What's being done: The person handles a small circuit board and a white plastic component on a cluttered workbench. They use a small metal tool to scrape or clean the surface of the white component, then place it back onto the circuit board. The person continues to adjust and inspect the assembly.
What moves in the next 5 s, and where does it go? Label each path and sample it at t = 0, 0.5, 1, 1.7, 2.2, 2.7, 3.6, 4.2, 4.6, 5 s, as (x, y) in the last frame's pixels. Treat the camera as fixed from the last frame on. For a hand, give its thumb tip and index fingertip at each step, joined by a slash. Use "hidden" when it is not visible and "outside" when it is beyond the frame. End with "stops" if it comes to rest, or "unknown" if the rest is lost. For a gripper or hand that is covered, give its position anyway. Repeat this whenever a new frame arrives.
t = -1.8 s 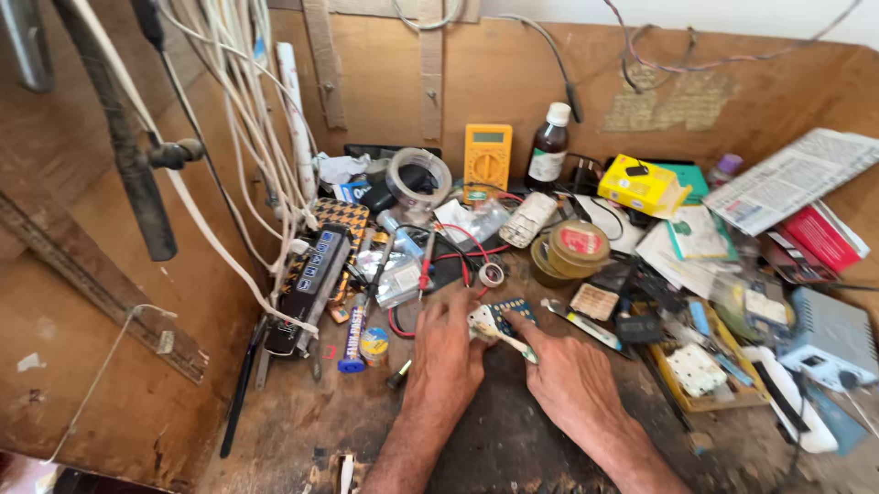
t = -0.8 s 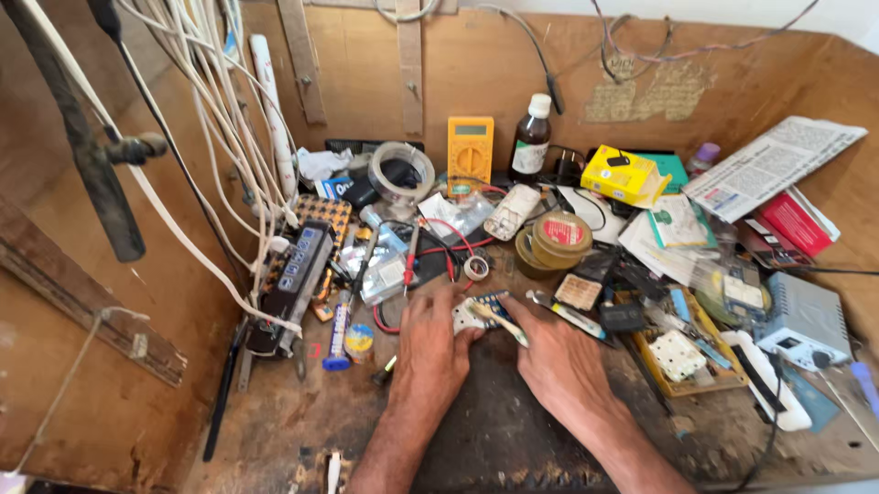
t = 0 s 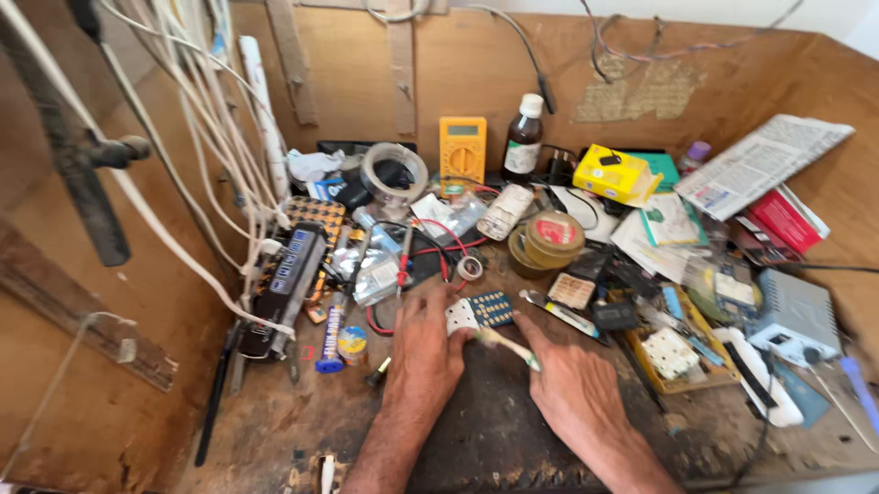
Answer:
cream and green toothbrush: (519, 351) (509, 347) (515, 355) (520, 352) (557, 325) (534, 361) (504, 349) stops
right hand: (542, 368)/(525, 311) (529, 367)/(505, 318) (532, 368)/(511, 313) (539, 366)/(525, 312) (555, 336)/(549, 309) (547, 369)/(518, 322) (525, 362)/(501, 302) (520, 361)/(500, 307) (520, 362)/(496, 311) (523, 359)/(495, 312)

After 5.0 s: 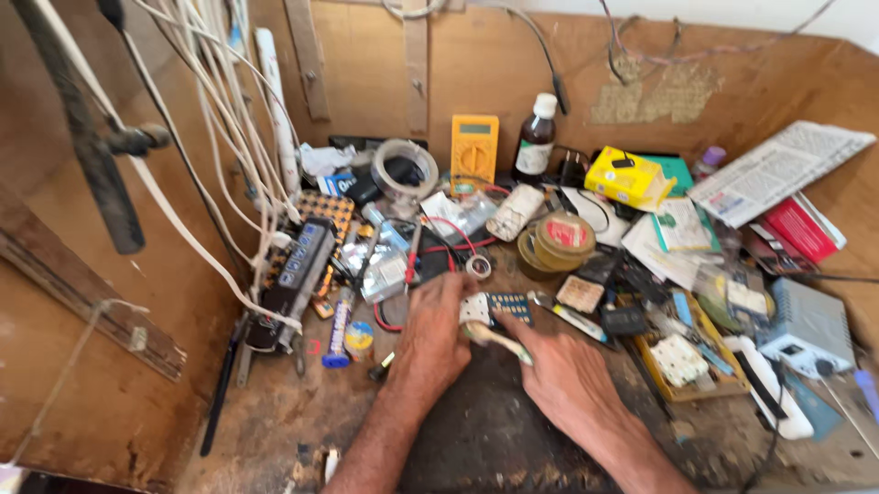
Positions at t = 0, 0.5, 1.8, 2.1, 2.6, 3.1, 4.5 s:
cream and green toothbrush: (510, 343) (508, 336) (515, 346) (507, 342) (502, 329) stops

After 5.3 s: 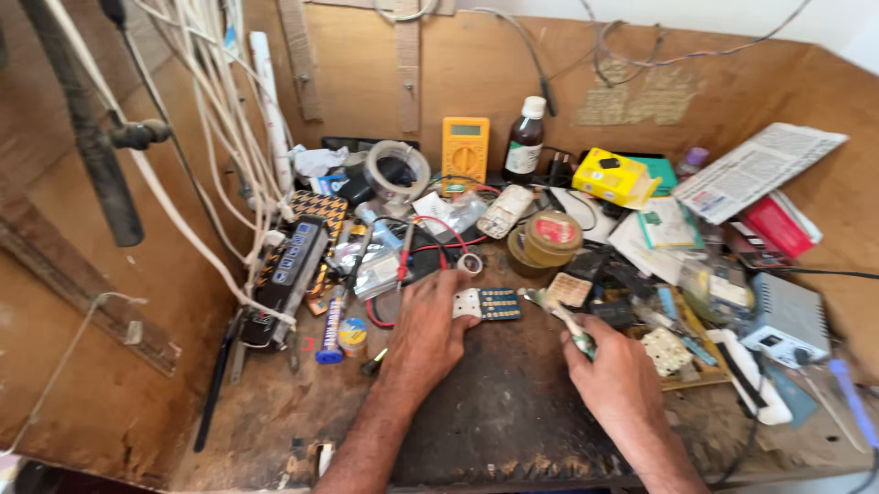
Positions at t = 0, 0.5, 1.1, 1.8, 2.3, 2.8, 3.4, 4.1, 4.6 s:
cream and green toothbrush: (571, 325) (573, 317) (576, 322) (524, 325) (515, 301) (518, 289) (504, 331) (494, 306) (523, 315)
right hand: (567, 335)/(578, 319) (571, 338)/(595, 315) (572, 332)/(583, 317) (519, 322)/(511, 290) (524, 328)/(512, 301) (515, 312)/(511, 288) (517, 346)/(507, 313) (503, 328)/(494, 300) (516, 323)/(509, 295)

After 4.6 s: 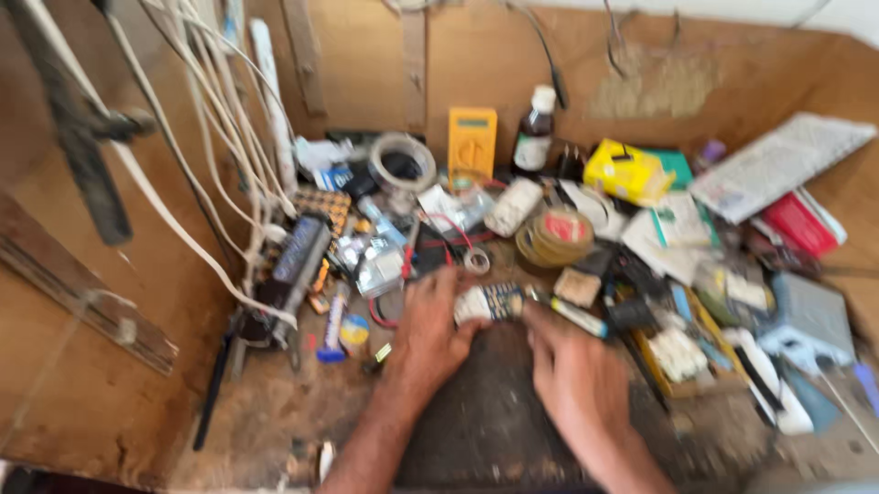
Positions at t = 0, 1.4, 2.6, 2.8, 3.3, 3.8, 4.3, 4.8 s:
white keypad membrane: (471, 303) (475, 307) (472, 304) (473, 306) (472, 310) (470, 310) (475, 308) (516, 297)
cream and green toothbrush: (529, 320) (513, 313) (555, 307) (580, 313) (586, 332) (591, 340) (637, 370) (637, 370)
left hand: (478, 318)/(461, 272) (487, 326)/(472, 282) (483, 323)/(467, 279) (483, 322)/(471, 275) (490, 332)/(470, 273) (484, 325)/(468, 270) (477, 326)/(473, 274) (490, 332)/(478, 274)
right hand: (521, 328)/(514, 300) (515, 331)/(508, 307) (550, 319)/(550, 296) (572, 326)/(584, 304) (571, 337)/(601, 302) (574, 338)/(592, 307) (490, 314)/(498, 304) (520, 294)/(524, 291)

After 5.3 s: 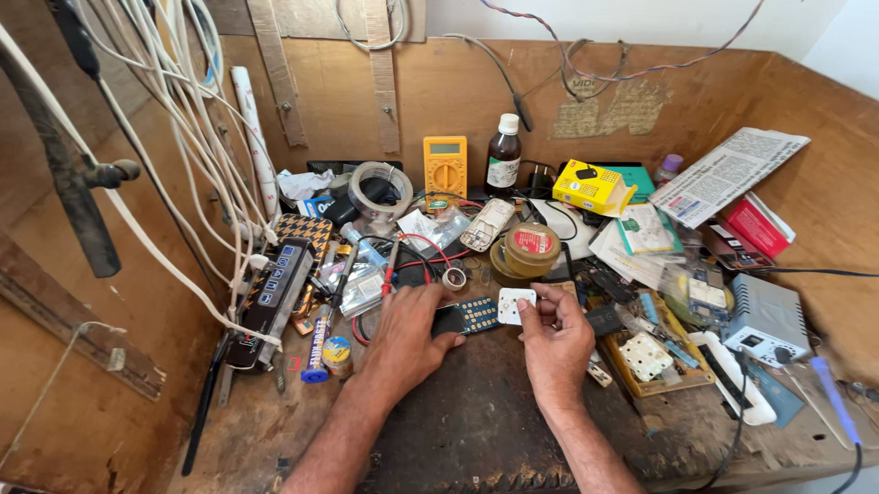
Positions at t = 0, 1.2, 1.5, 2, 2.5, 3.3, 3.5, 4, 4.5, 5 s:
blue phone circuit board with screen: (460, 317) (438, 267) (421, 262) (425, 285) (441, 295) (433, 286) (439, 287) stops
white keypad membrane: (516, 306) (522, 303) (514, 307) (507, 305) (508, 306) (504, 308) (503, 302) (493, 296) (461, 306) (485, 296)
left hand: (459, 342)/(447, 297) (431, 272)/(408, 257) (414, 255)/(403, 258) (426, 267)/(426, 265) (441, 284)/(437, 273) (438, 304)/(436, 277) (442, 305)/(446, 279) (439, 306)/(444, 277) stops
right hand: (522, 305)/(531, 289) (531, 302)/(540, 290) (523, 303)/(524, 293) (516, 305)/(522, 296) (517, 305)/(520, 302) (515, 306)/(514, 302) (517, 303)/(516, 300) (505, 300)/(506, 293) (473, 307)/(475, 305) (496, 301)/(500, 299)

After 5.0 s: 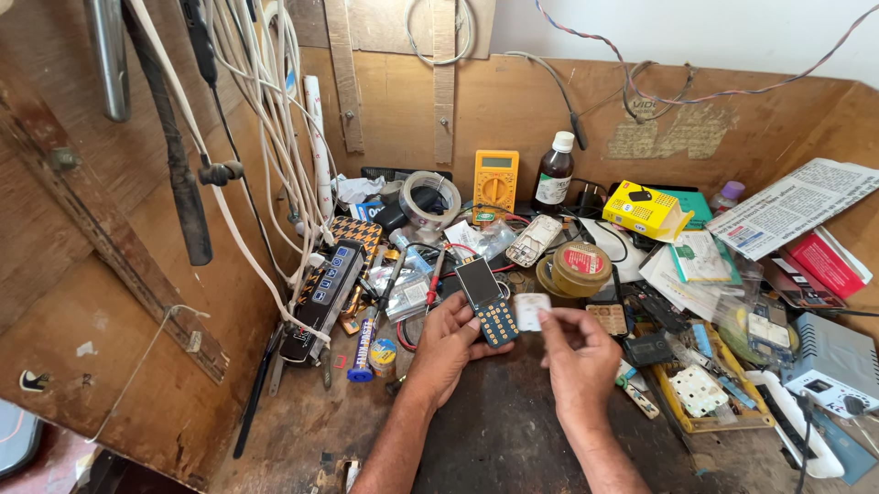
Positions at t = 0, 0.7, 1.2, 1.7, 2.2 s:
blue phone circuit board with screen: (486, 302) (489, 304) (491, 302) (514, 299) (510, 310)
white keypad membrane: (532, 312) (617, 322) stops
left hand: (480, 320)/(490, 289) (487, 321)/(490, 290) (460, 289)/(490, 295) (447, 288)/(481, 289) (445, 287)/(480, 291)
right hand: (543, 318)/(547, 316) (629, 331)/(648, 326) (493, 340)/(527, 306) (521, 331)/(546, 296) (515, 343)/(541, 304)

